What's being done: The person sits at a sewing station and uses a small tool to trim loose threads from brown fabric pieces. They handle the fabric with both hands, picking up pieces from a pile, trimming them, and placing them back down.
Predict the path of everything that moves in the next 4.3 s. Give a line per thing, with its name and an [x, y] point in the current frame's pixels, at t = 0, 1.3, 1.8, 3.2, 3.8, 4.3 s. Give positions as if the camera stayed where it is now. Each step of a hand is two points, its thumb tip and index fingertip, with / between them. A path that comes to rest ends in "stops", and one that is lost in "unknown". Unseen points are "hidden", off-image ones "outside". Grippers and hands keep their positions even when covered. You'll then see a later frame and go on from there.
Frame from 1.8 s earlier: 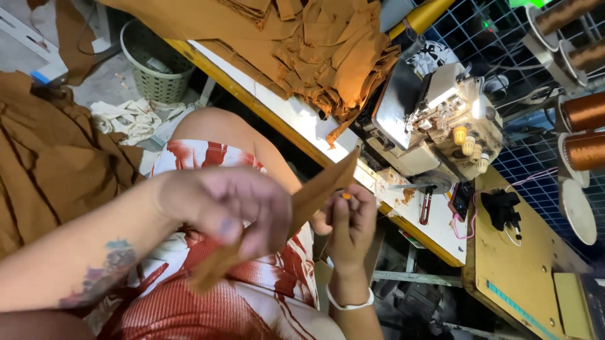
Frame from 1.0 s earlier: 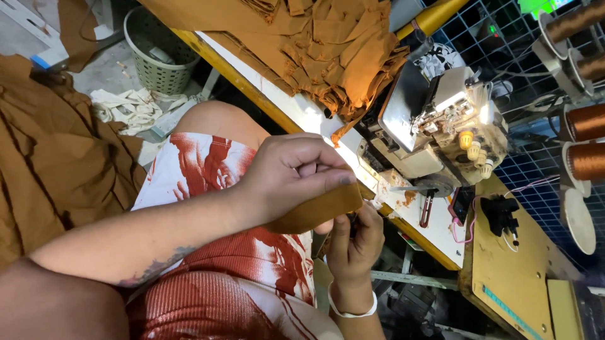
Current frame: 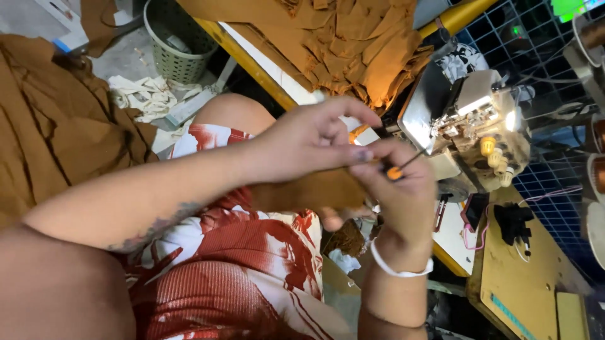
brown fabric strip: [312, 191] [240, 120] [257, 120] [236, 119] stops
brown fabric strip: hidden hidden hidden [354, 194] [321, 214] [311, 217]
small black and orange pointed tool: [396, 172] [312, 152] [312, 164] [406, 234] [381, 227] [374, 217]
left hand: [366, 159]/[377, 130] [196, 97]/[195, 84] [225, 126]/[219, 92] [359, 197]/[358, 195] [343, 210]/[333, 206] [336, 200]/[324, 201]
right hand: [354, 167]/[360, 164] [298, 145]/[305, 134] [299, 151]/[299, 134] [369, 201]/[387, 204] [338, 207]/[348, 214] [347, 193]/[350, 191]

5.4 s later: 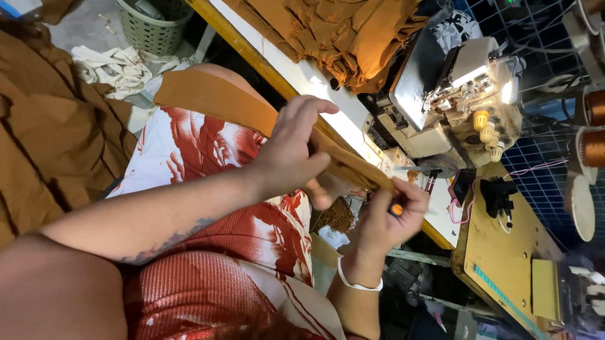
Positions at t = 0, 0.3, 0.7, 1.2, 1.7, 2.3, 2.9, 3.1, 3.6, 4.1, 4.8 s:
brown fabric strip: [348, 166] [325, 163] [317, 179] [313, 174] [313, 167] [304, 170] [306, 167] [308, 169] [321, 154] [314, 172] [266, 146]
small black and orange pointed tool: [398, 208] [353, 189] [358, 190] [370, 182] [344, 182] [343, 182] [353, 179] [345, 181] [346, 179] [352, 183] [350, 194]
left hand: [321, 155]/[333, 112] [316, 163]/[340, 145] [314, 152]/[311, 149] [300, 158]/[295, 150] [312, 169]/[303, 163] [303, 150]/[304, 150] [294, 148]/[302, 142] [299, 168]/[307, 153] [313, 165]/[306, 160] [327, 173]/[327, 150] [267, 90]/[262, 99]
right hand: [387, 184]/[395, 181] [335, 162]/[335, 158] [331, 174]/[333, 173] [342, 161]/[346, 164] [320, 168]/[323, 173] [319, 169]/[322, 164] [328, 165]/[333, 171] [319, 175]/[320, 169] [314, 166]/[329, 162] [325, 162]/[327, 156] [331, 182]/[327, 176]

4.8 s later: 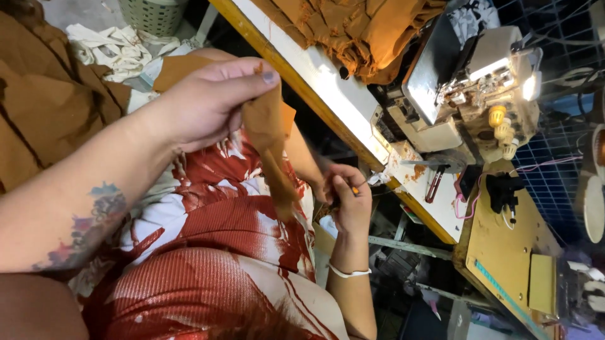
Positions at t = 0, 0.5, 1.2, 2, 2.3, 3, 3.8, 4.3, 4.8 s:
brown fabric strip: [270, 142] [295, 152] [306, 130] [281, 130] [289, 145] [295, 183] [331, 200] [306, 186] [302, 170]
small black and orange pointed tool: [355, 190] [333, 188] [333, 197] [353, 187] [354, 198] [370, 249] [396, 228] [386, 226] [362, 226]
left hand: [273, 81]/[267, 91] [306, 104]/[315, 121] [313, 85]/[313, 109] [259, 77]/[271, 94] [265, 99]/[285, 94] [265, 90]/[288, 101] [304, 197]/[272, 205] [293, 167]/[286, 183] [264, 139]/[264, 141]
right hand: [336, 177]/[333, 170] [307, 205]/[308, 199] [329, 165]/[325, 187] [340, 166]/[338, 168] [374, 167]/[353, 156] [369, 275]/[361, 269] [366, 231]/[394, 236] [358, 226]/[373, 232] [340, 228]/[341, 226]

